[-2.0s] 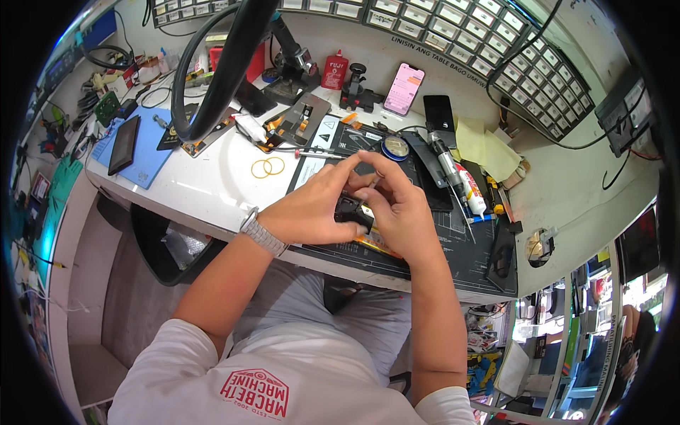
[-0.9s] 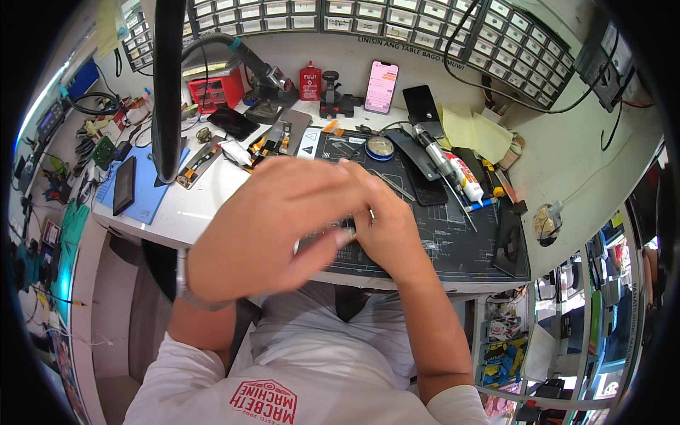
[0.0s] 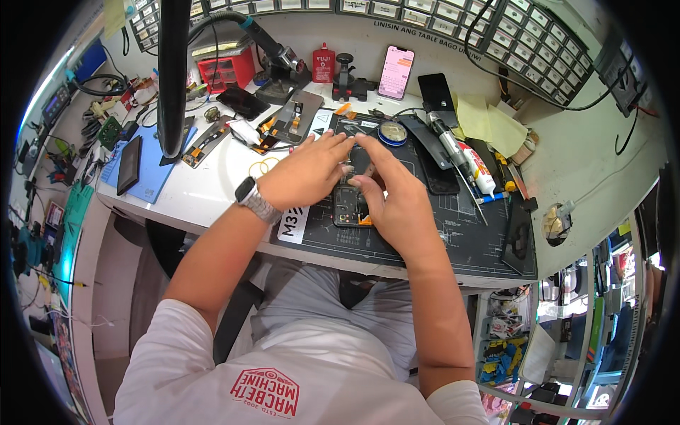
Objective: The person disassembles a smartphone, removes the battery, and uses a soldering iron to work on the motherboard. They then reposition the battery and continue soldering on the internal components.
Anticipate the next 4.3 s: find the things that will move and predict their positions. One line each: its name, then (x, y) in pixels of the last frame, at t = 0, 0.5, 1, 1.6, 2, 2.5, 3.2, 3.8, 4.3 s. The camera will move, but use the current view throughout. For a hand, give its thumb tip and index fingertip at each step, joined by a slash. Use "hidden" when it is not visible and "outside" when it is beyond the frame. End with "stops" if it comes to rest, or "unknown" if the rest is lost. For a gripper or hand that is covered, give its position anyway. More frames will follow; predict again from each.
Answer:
silver precision screwdriver: (368, 173) (372, 176) (370, 173) (412, 129) (416, 130) (421, 126) (404, 144) (376, 189) (370, 192)
left hand: (345, 171)/(350, 145) (363, 150)/(373, 136) (370, 152)/(380, 144) (376, 156)/(388, 133) (381, 152)/(392, 129) (377, 153)/(395, 126) (377, 171)/(392, 148) (354, 199)/(373, 197) (349, 238)/(377, 197)
right hand: (358, 181)/(361, 137) (363, 185)/(365, 138) (363, 186)/(359, 137) (400, 132)/(419, 94) (401, 132)/(421, 95) (404, 130)/(429, 89) (392, 150)/(405, 103) (364, 199)/(368, 150) (362, 200)/(362, 152)

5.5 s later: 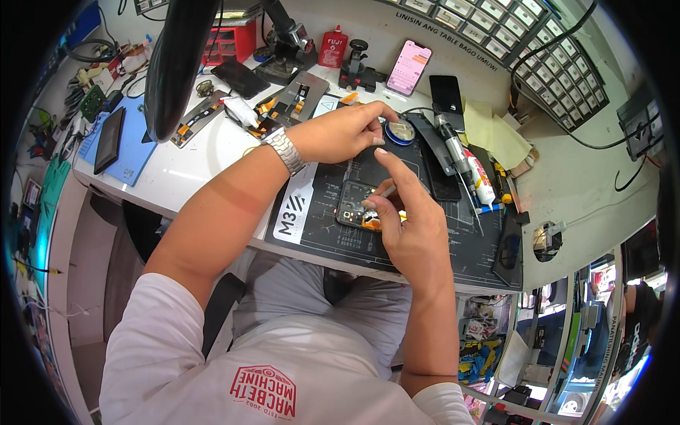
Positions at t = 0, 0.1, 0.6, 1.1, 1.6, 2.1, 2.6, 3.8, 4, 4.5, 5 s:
silver precision screwdriver: (385, 193) (389, 189) (442, 172) (432, 165) (374, 177) (362, 176) hidden (365, 175) (361, 174) stops
left hand: (378, 141)/(391, 121) (381, 153)/(397, 130) (391, 180)/(413, 154) (391, 178)/(407, 156) (343, 183)/(361, 180) (361, 142)/(372, 135) (366, 148)/(376, 137) (373, 132)/(378, 115) (375, 133)/(383, 116) stops
right hand: (374, 201)/(381, 151) (381, 196)/(395, 144) (425, 170)/(456, 138) (416, 165)/(442, 127) (366, 182)/(377, 136) (350, 184)/(351, 134) (336, 197)/(320, 153) (354, 184)/(355, 141) (354, 183)/(353, 138) (351, 182)/(355, 137) (348, 186)/(347, 139)

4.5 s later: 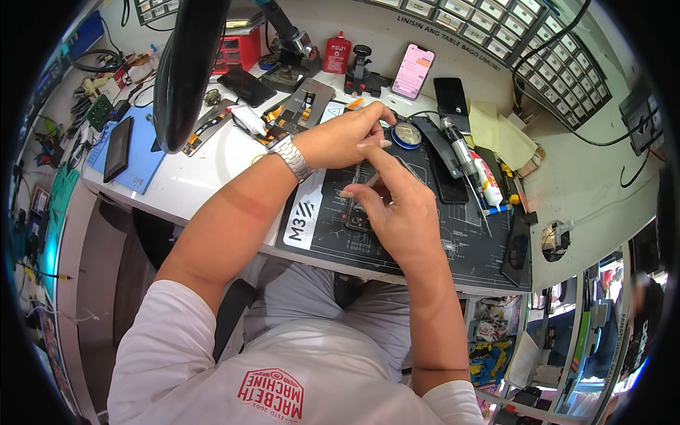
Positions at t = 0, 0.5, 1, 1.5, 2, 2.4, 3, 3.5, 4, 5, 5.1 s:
silver precision screwdriver: (369, 183) (366, 183) (430, 136) (428, 136) (402, 148) (382, 159) (385, 167) (376, 161) (378, 162) (425, 143) (426, 142)
left hand: (385, 142)/(389, 125) (384, 143)/(389, 126) (384, 153)/(398, 133) (390, 152)/(398, 131) (376, 168)/(386, 150) (366, 175)/(371, 167) (379, 170)/(379, 163) (380, 164)/(388, 156) (374, 130)/(380, 121) (382, 160)/(395, 134) (384, 160)/(395, 134)
right hand: (359, 188)/(362, 144) (357, 192)/(354, 145) (416, 132)/(438, 103) (415, 132)/(437, 103) (391, 150)/(402, 110) (373, 166)/(378, 122) (377, 164)/(377, 122) (373, 166)/(369, 121) (367, 169)/(369, 123) (414, 135)/(437, 109) (415, 135)/(436, 110)

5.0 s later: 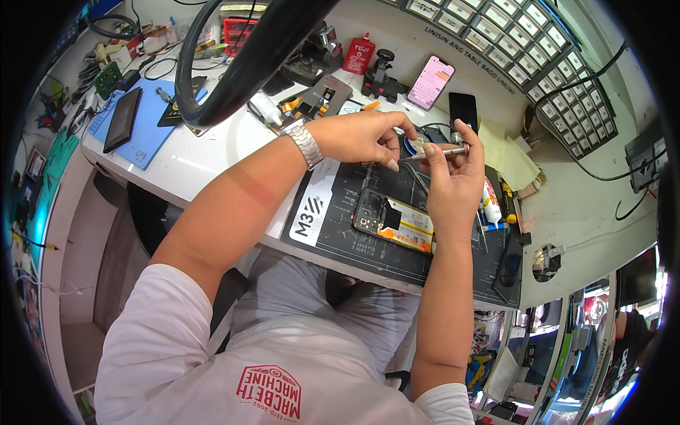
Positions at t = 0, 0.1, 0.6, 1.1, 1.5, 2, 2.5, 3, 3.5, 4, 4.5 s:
silver precision screwdriver: (438, 154) (439, 153) (418, 164) (390, 175) (389, 176) (387, 176) (385, 177) (381, 174) (385, 175) (449, 169) (443, 171)
left hand: (394, 165)/(408, 142) (395, 165)/(408, 142) (381, 183)/(394, 167) (370, 184)/(378, 177) (393, 157)/(404, 142) (388, 164)/(407, 146) (397, 158)/(410, 141) (393, 146)/(404, 133) (391, 150)/(405, 136) (396, 171)/(415, 151) (399, 180)/(422, 160)
right hand: (429, 145)/(453, 123) (429, 146)/(452, 124) (405, 161)/(421, 129) (378, 177)/(387, 135) (362, 183)/(372, 137) (361, 195)/(367, 139) (371, 179)/(391, 131) (375, 179)/(387, 135) (377, 182)/(388, 139) (439, 161)/(468, 137) (431, 164)/(457, 139)

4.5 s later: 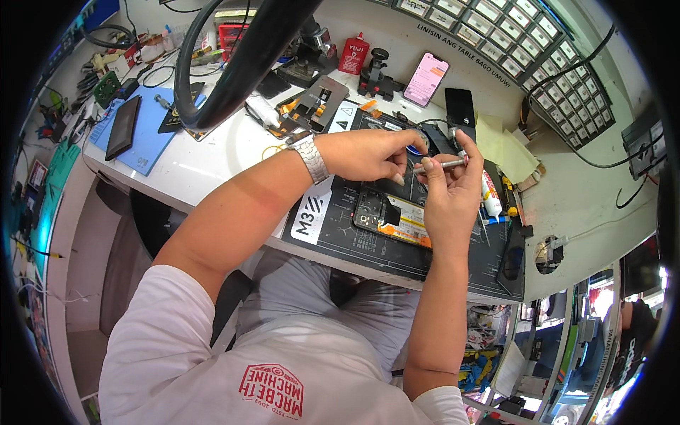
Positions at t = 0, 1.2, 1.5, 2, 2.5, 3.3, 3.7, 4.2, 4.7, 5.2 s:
silver precision screwdriver: (441, 166) (381, 193) (383, 192) (384, 190) (386, 188) (453, 167) (445, 166) (449, 170) (444, 164) (417, 189)
left hand: (398, 176)/(420, 156) (387, 155)/(397, 143) (390, 162)/(406, 146) (395, 162)/(404, 152) (390, 154)/(402, 143) (399, 180)/(414, 161) (402, 178)/(415, 161) (405, 176)/(416, 159) (403, 177)/(415, 158) (383, 200)/(397, 190)
right hand: (429, 159)/(453, 133) (377, 199)/(376, 152) (361, 202)/(372, 154) (370, 194)/(382, 146) (377, 195)/(388, 146) (442, 158)/(473, 135) (433, 158)/(461, 134) (435, 161)/(468, 137) (432, 158)/(463, 128) (406, 186)/(431, 145)

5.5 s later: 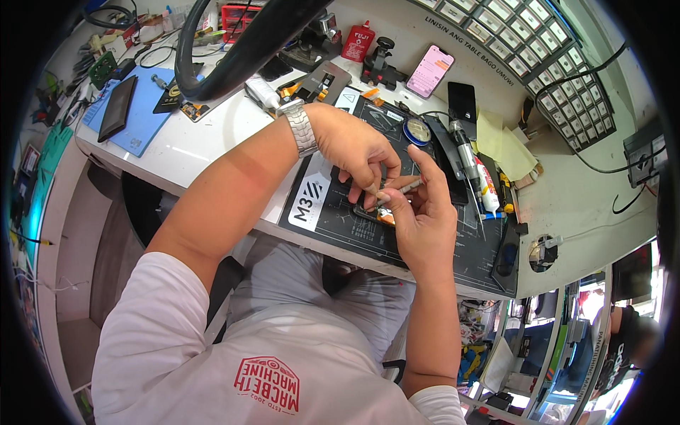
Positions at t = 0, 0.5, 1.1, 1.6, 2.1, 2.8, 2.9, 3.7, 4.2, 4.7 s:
silver precision screwdriver: (399, 191) (389, 193) (429, 195) (420, 196) (420, 196) (430, 202) (435, 205) (444, 197) (442, 194) (416, 187)
opened smartphone with exposed battery: (382, 212) (376, 210) (398, 210) (395, 207) (395, 207) (403, 210) (407, 212) (400, 208) stops
left hand: (373, 196)/(376, 195) (357, 202)/(370, 182) (365, 209)/(395, 181) (365, 199)/(391, 180) (365, 198)/(390, 180) (369, 215)/(383, 199) (369, 218)/(375, 204) (397, 196)/(389, 183) (394, 198)/(394, 187) (377, 195)/(381, 199)
right hand: (387, 192)/(409, 148) (376, 202)/(386, 152) (410, 194)/(441, 157) (405, 194)/(433, 162) (404, 194)/(433, 162) (417, 198)/(449, 169) (420, 200)/(453, 172) (430, 190)/(463, 169) (427, 186)/(461, 161) (405, 187)/(424, 144)

